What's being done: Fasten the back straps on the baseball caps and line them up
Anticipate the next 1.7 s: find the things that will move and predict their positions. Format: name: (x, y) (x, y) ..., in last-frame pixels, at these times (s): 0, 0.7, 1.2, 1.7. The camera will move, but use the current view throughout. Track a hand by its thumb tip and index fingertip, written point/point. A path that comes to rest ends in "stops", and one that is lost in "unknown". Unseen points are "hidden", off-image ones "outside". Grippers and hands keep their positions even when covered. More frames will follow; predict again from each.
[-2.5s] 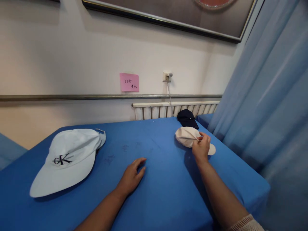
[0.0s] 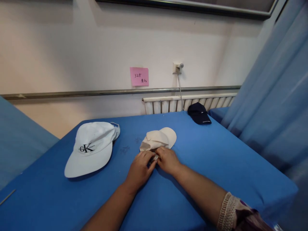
left hand: (155, 159)/(156, 157) (152, 162)/(154, 157) (156, 159)/(157, 156) (151, 154)/(150, 157)

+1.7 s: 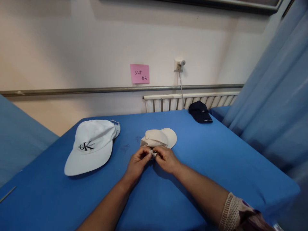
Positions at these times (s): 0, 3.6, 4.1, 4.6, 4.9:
beige baseball cap: (158, 139) (87, 139) stops
dark navy baseball cap: (200, 112) (200, 112) (200, 112) (191, 110) (161, 127)
right hand: (157, 155)/(151, 153) (160, 146)/(161, 145) (199, 122)/(201, 119) (199, 122)/(201, 121) (184, 134)/(185, 132)

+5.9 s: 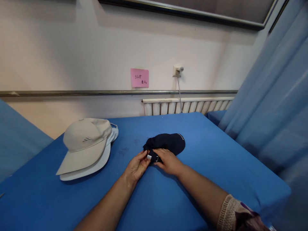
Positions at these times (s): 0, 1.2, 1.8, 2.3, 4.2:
dark navy baseball cap: (165, 144) (167, 143) (166, 143) (166, 144) (140, 155)
left hand: (148, 153)/(146, 150) (150, 150)/(149, 153) (149, 154)/(150, 153) (152, 157)/(153, 158) (135, 148)/(146, 148)
right hand: (154, 164)/(150, 152) (155, 160)/(158, 158) (157, 158)/(155, 155) (157, 159)/(155, 159) (157, 158)/(154, 155)

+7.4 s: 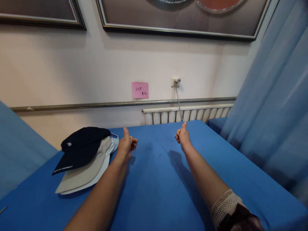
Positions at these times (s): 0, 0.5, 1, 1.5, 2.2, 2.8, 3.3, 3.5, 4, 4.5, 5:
dark navy baseball cap: (82, 148) (82, 148) (82, 148) (82, 148) (82, 149) (80, 145) (153, 139) (156, 158) (153, 153) (154, 154) (155, 155)
left hand: (126, 128)/(131, 144) (130, 129)/(134, 144) (130, 131)/(134, 146) (141, 144)/(142, 158) (74, 168)/(75, 173) (79, 157)/(74, 164) (127, 147)/(127, 151) (136, 146)/(136, 149) (138, 137)/(138, 139) (143, 164)/(143, 159) (167, 195)/(171, 190)

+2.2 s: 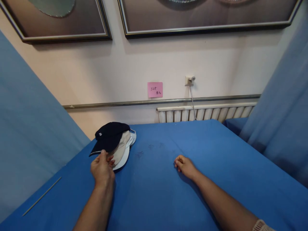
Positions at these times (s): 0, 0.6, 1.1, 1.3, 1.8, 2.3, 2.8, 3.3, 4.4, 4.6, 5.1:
dark navy baseball cap: (110, 137) (108, 134) (167, 133) (169, 151) (167, 146) (167, 147) (169, 148) (163, 150) (162, 150) (161, 150) (160, 151)
left hand: (105, 151)/(105, 155) (108, 143)/(105, 148) (145, 138)/(144, 141) (152, 138)/(152, 141) (152, 131)/(153, 133) (157, 154)/(158, 150) (179, 184)/(183, 180) (166, 173)/(167, 166) (169, 177)/(172, 174) (169, 176)/(171, 176) (171, 180)/(172, 175)
right hand: (176, 162)/(175, 164) (174, 163)/(175, 165) (197, 142)/(192, 145) (198, 140)/(190, 145) (185, 143)/(183, 147) (183, 152)/(183, 152) (180, 163)/(181, 160) (179, 170)/(179, 169) (178, 173)/(179, 172) (175, 169)/(178, 169) (175, 165)/(178, 166)

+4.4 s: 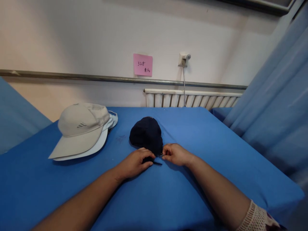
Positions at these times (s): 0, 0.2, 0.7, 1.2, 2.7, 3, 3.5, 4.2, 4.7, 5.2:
dark navy baseball cap: (146, 134) (145, 134) (144, 135) (141, 134) stops
left hand: (152, 164)/(157, 160) (153, 162)/(155, 162) (155, 166)/(156, 161) (154, 153)/(152, 159) (153, 166)/(156, 162) (153, 160)/(154, 161) (150, 150)/(151, 153) (152, 152)/(152, 153) (150, 154)/(153, 149) (149, 153)/(151, 149)
right hand: (163, 159)/(164, 158) (160, 154)/(164, 154) (160, 150)/(163, 151) (154, 160)/(156, 160) (161, 148)/(160, 145) (159, 150)/(158, 146) (158, 152)/(157, 148) (155, 155)/(154, 152) stops

